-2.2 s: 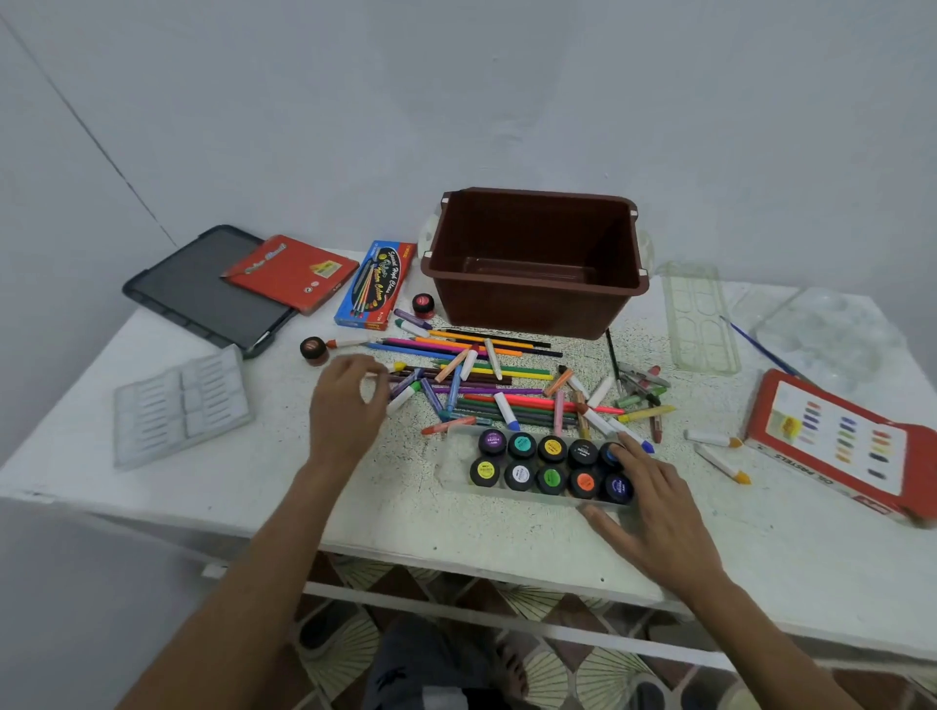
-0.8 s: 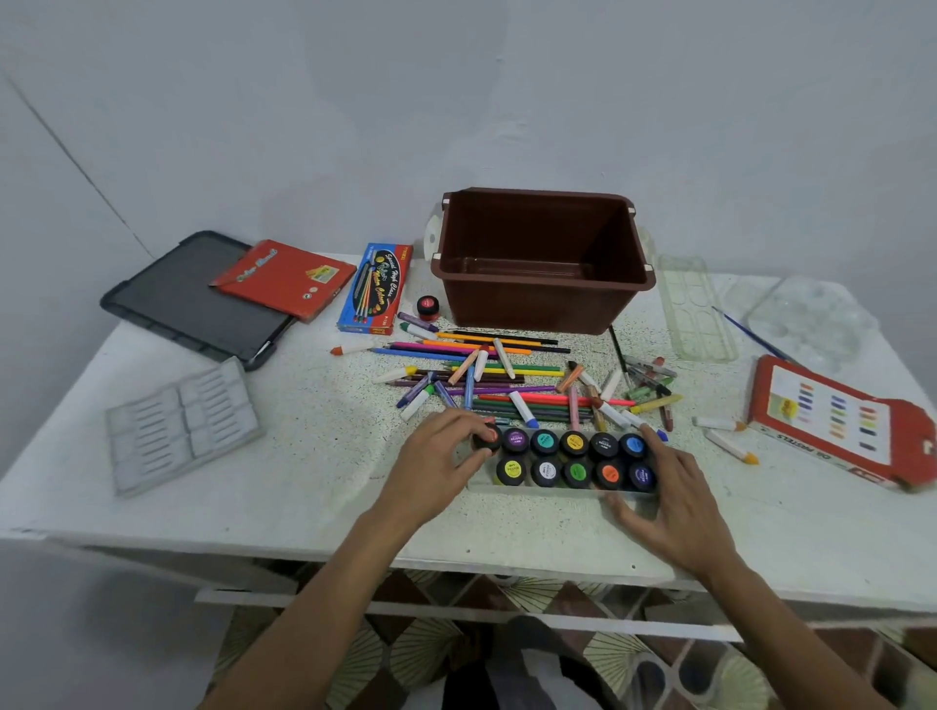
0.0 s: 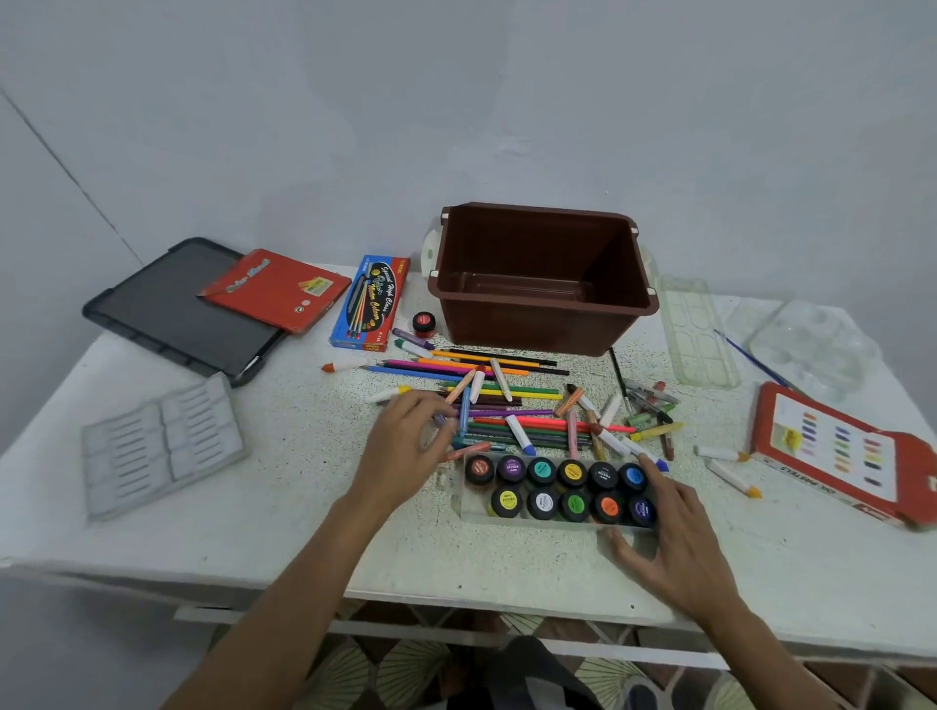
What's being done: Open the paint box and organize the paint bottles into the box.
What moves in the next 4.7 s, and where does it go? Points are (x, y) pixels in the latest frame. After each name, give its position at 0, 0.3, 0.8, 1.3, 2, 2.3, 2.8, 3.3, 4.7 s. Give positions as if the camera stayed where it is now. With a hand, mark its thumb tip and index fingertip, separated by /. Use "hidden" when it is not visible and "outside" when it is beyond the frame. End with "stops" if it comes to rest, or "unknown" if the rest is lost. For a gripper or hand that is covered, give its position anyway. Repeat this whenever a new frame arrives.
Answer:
paint bottle with red label: (423, 324) (423, 324) (421, 321) (428, 328) (454, 397) (475, 467) (478, 487) (480, 496) (480, 499)
left hand: (449, 422)/(449, 412) (423, 353)/(425, 341) (428, 336)/(431, 322) (431, 332)/(424, 322) (463, 412)/(458, 388) (481, 486)/(479, 457) (484, 503)/(483, 480) (477, 509)/(481, 497) (471, 520)/(472, 497)
right hand: (606, 526)/(640, 457) (606, 526)/(637, 458) (606, 527)/(635, 460) (606, 526)/(636, 460) (606, 524)/(634, 458) (606, 525)/(634, 456) (606, 524)/(635, 457) (607, 524)/(634, 458) (507, 510)/(512, 498)

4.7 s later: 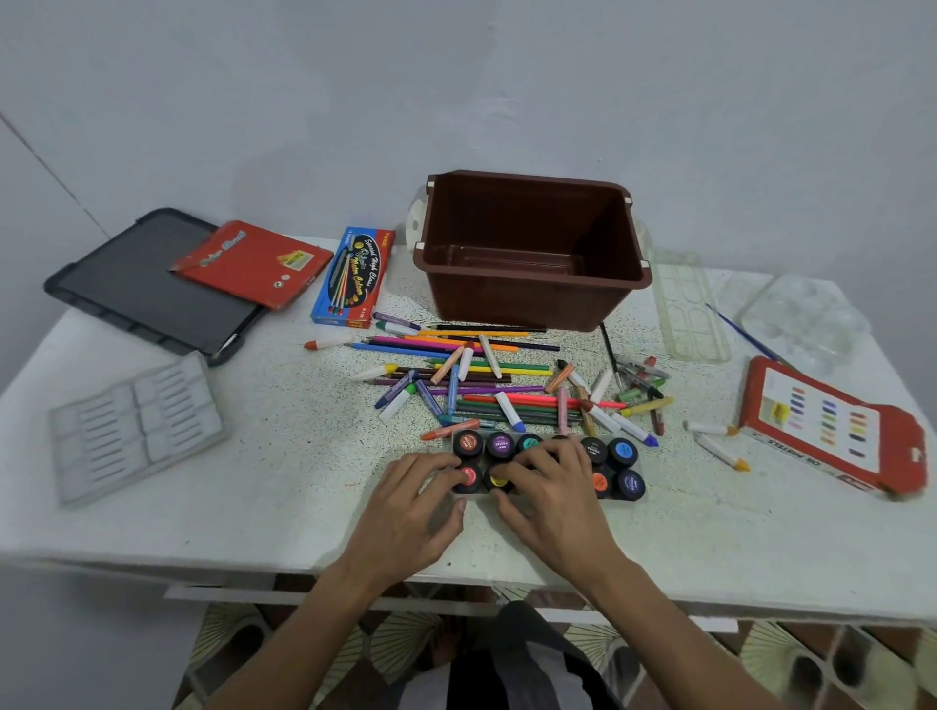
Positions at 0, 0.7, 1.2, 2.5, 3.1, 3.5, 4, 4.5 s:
left hand: (460, 498)/(461, 475) (460, 489)/(459, 469) (468, 451)/(473, 436) (500, 475)/(504, 445) (508, 487)/(508, 444) (507, 501)/(507, 445) (528, 510)/(530, 453) (530, 511)/(530, 452)
right hand: (496, 488)/(501, 476) (499, 484)/(502, 470) (502, 452)/(498, 441) (531, 457)/(531, 447) (533, 487)/(535, 479) (540, 487)/(536, 473) (560, 491)/(568, 481) (574, 464)/(575, 455)

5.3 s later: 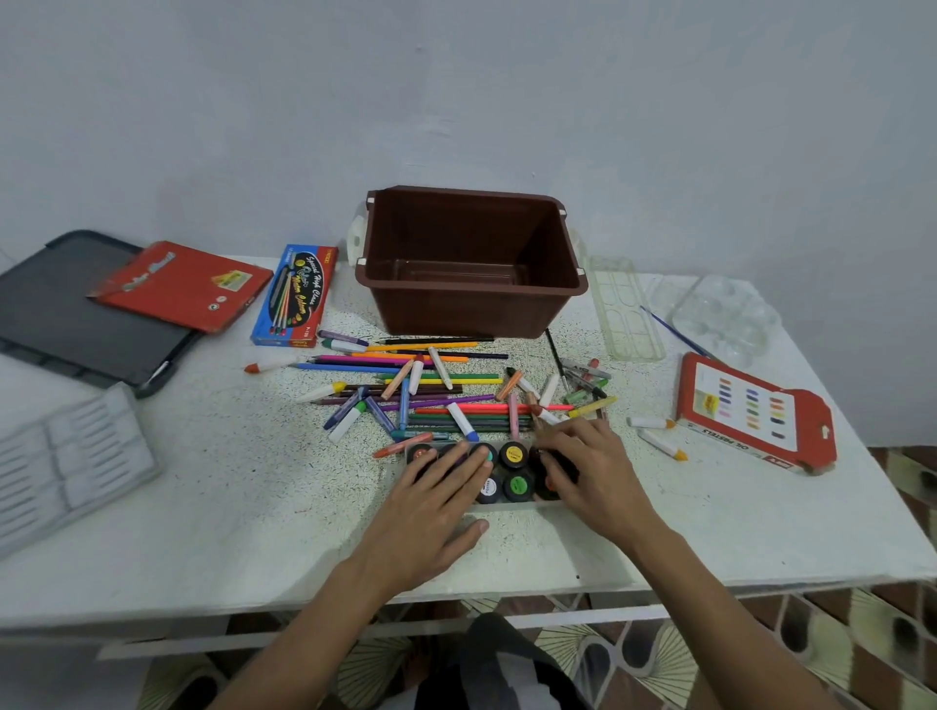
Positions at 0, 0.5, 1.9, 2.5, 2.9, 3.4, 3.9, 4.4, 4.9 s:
left hand: (483, 519)/(483, 461) (485, 519)/(485, 461) (484, 517)/(485, 462) (484, 517)/(484, 461) (483, 516)/(485, 460) (486, 516)/(484, 461) (539, 516)/(542, 462) stops
right hand: (547, 455)/(538, 444) (546, 463)/(541, 454) (548, 465)/(539, 461) (540, 462)/(552, 462) (552, 467)/(554, 459) (562, 485)/(565, 474) (573, 498)/(569, 477) (571, 490)/(568, 475) (572, 460)/(567, 452)

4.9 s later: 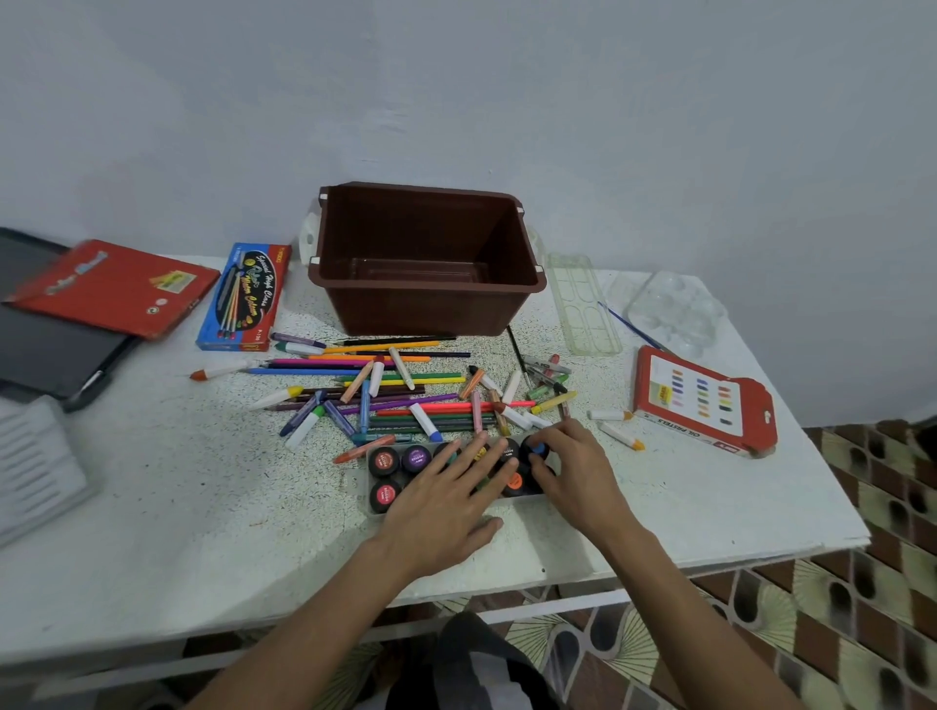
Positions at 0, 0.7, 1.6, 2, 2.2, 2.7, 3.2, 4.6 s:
clear paint box lid: (583, 305) (583, 305) (583, 305) (583, 305) (583, 305) (583, 305) (583, 305) (585, 391)
left hand: (498, 515)/(504, 456) (495, 515)/(500, 453) (453, 519)/(443, 453) (451, 519)/(440, 456) (451, 519)/(441, 454) (497, 462)/(494, 426) (587, 343)/(580, 329) (507, 354)/(512, 341)
right hand: (535, 456)/(529, 448) (524, 469)/(524, 442) (462, 512)/(481, 448) (462, 512)/(479, 450) (462, 512)/(479, 450) (541, 452)/(542, 408) (630, 368)/(628, 345) (676, 379)/(669, 367)

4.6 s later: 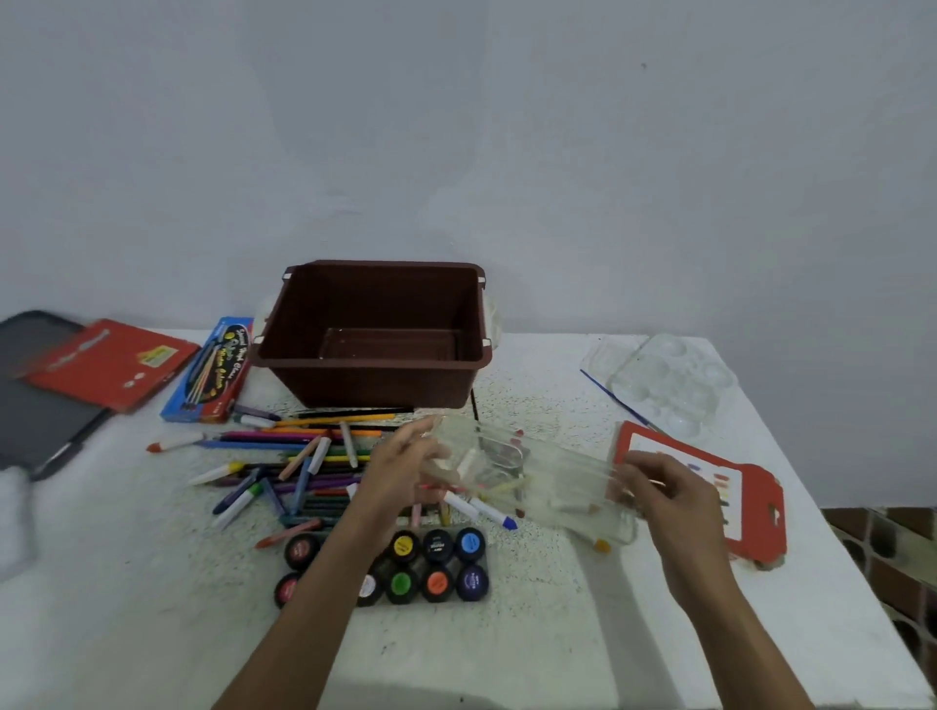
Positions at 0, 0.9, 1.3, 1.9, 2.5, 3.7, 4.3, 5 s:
clear paint box lid: (533, 479) (366, 528) (371, 536) (381, 559) (390, 562) (392, 561) (390, 565) (384, 565)
left hand: (432, 438)/(443, 423) (219, 503)/(239, 508) (235, 517)/(243, 528) (276, 576)/(290, 534) (307, 606)/(324, 547) (383, 561)/(401, 526) (324, 563)/(326, 527) (299, 574)/(259, 546)
right hand: (627, 473)/(619, 458) (477, 506)/(464, 486) (481, 517)/(470, 535) (469, 557)/(454, 552) (471, 568)/(467, 556) (474, 568)/(485, 554) (409, 578)/(437, 539) (334, 609)/(365, 542)

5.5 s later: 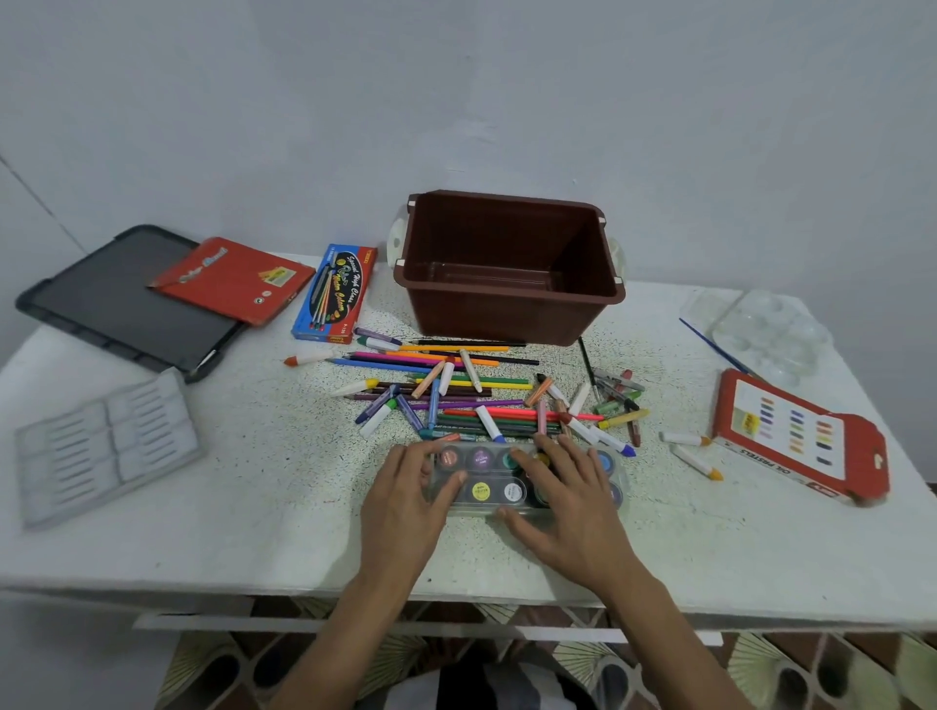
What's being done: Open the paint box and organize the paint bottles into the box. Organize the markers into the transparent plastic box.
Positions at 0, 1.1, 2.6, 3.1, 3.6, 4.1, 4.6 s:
clear paint box tray with bottles: (527, 480) (537, 434) (498, 293) stops
clear paint box lid: (527, 476) (538, 427) (499, 290) stops
left hand: (461, 474)/(440, 451) (487, 465)/(501, 387) (457, 298)/(474, 263) (470, 283)/(466, 269) (467, 262)/(460, 261) (520, 235)/(518, 245) (702, 266)/(702, 273)
right hand: (502, 509)/(513, 454) (587, 478)/(582, 414) (529, 304)/(529, 282) (542, 289)/(534, 286) (557, 239)/(563, 251) (655, 287)/(648, 280) (804, 333)/(796, 322)

